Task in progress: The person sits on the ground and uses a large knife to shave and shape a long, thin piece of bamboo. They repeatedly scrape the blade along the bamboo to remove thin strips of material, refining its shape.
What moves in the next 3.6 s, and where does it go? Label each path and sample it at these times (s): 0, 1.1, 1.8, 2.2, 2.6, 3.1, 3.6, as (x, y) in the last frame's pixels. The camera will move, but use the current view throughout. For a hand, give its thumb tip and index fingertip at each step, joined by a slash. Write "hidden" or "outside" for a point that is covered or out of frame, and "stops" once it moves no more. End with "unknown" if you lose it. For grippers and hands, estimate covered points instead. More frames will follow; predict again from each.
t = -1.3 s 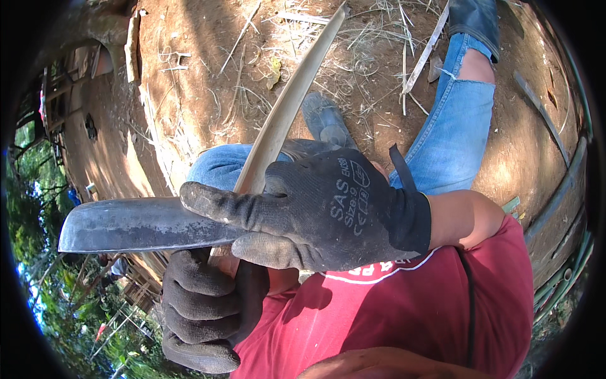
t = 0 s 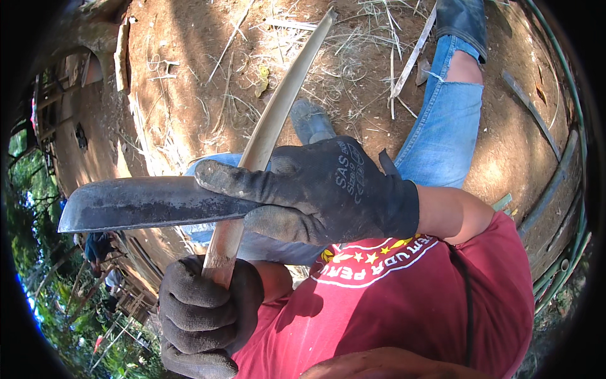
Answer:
large knife with wooden handle: (194, 201) (207, 133) (317, 17) (244, 79) (199, 188) (338, 10) (387, 21)
long thin bamboo strip: (261, 147) (256, 157) (273, 121) (235, 186) (246, 170) (272, 125) (319, 142)
left hand: (205, 367)/(229, 352) (202, 371)/(219, 349) (197, 370)/(219, 353) (168, 343)/(162, 338) (167, 359)/(130, 345) (178, 366)/(156, 363) (258, 378)/(293, 368)
right hand: (263, 225)/(224, 171) (280, 169)/(248, 120) (337, 42)/(337, 30) (301, 102)/(288, 71) (266, 207)/(247, 155) (350, 23)/(351, 24) (391, 44)/(382, 53)

